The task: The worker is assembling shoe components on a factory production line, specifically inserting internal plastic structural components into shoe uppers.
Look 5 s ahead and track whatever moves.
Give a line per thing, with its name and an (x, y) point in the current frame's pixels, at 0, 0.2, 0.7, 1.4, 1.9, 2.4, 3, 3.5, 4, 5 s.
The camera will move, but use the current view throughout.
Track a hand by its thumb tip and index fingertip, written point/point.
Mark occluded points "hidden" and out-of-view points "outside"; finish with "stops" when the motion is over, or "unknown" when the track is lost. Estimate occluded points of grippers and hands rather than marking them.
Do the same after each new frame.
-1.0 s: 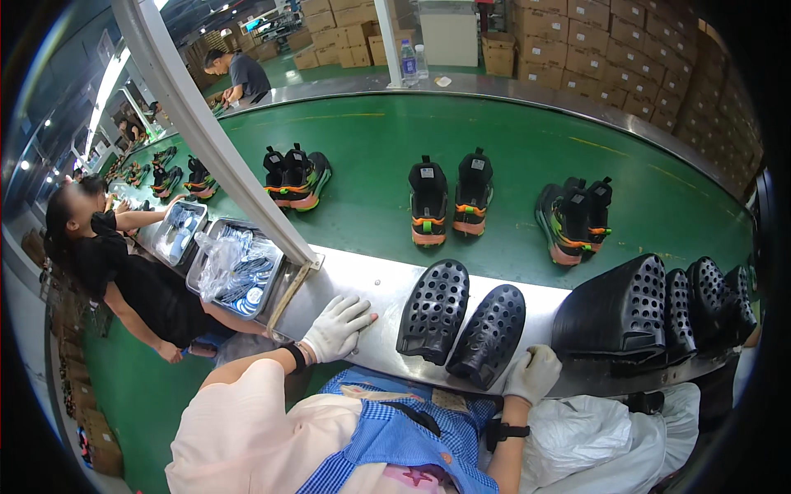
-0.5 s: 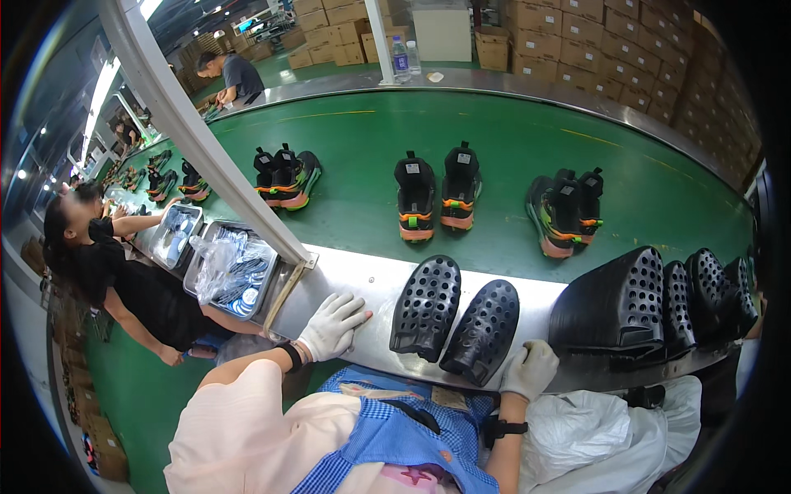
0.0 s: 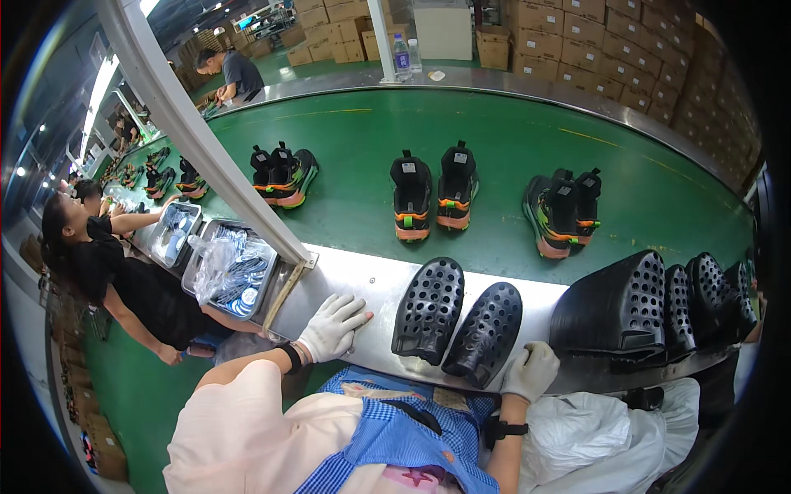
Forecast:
right hand: (529, 352)/(530, 350) (530, 351)/(529, 349) (527, 350)/(527, 349) (522, 352)/(524, 349) (512, 365)/(513, 361) (516, 357)/(519, 355) (513, 356)/(514, 352) (517, 357)/(518, 351) (527, 356)/(526, 354) (537, 358)/(537, 357)

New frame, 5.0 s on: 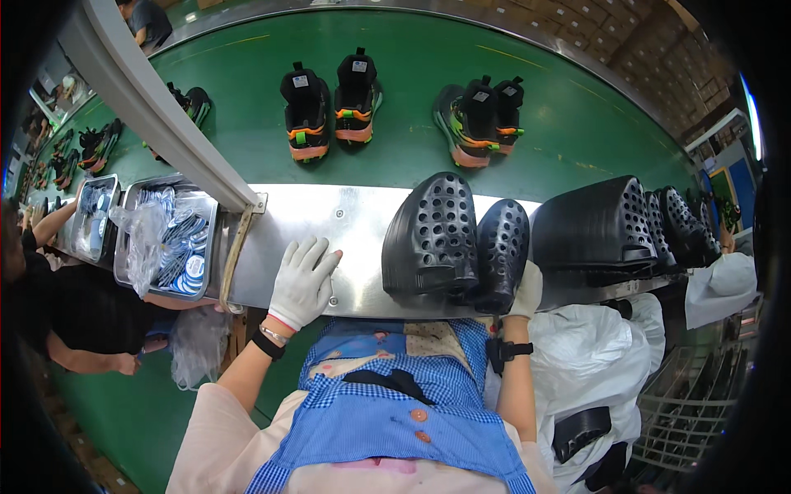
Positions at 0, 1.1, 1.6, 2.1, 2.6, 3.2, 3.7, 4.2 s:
black perforated plastic shoe insert: (445, 231) (447, 231) (448, 234) (428, 125) (380, 89) hidden hidden hidden
black sneaker with orange sole, left foot: (307, 114) (294, 106) (380, 122) (344, 87) (344, 87) (351, 122) (347, 120) (339, 119)
black sneaker with orange sole, right foot: (357, 99) (345, 100) (424, 107) hidden hidden (380, 84) stops
left hand: (325, 278)/(337, 254) (341, 131)/(334, 110) (437, 149)/(422, 132) (401, 54)/(431, 62) (339, 26)/(343, 56) (386, 170)/(380, 157) (379, 172)/(372, 169) (374, 169)/(376, 162)
right hand: (512, 271)/(511, 270) (455, 312)/(467, 262) (458, 315)/(463, 263) (471, 163)/(465, 96) (380, 84)/(409, 104) (381, 125)/(389, 125) (367, 136)/(372, 133) (352, 128)/(354, 124)

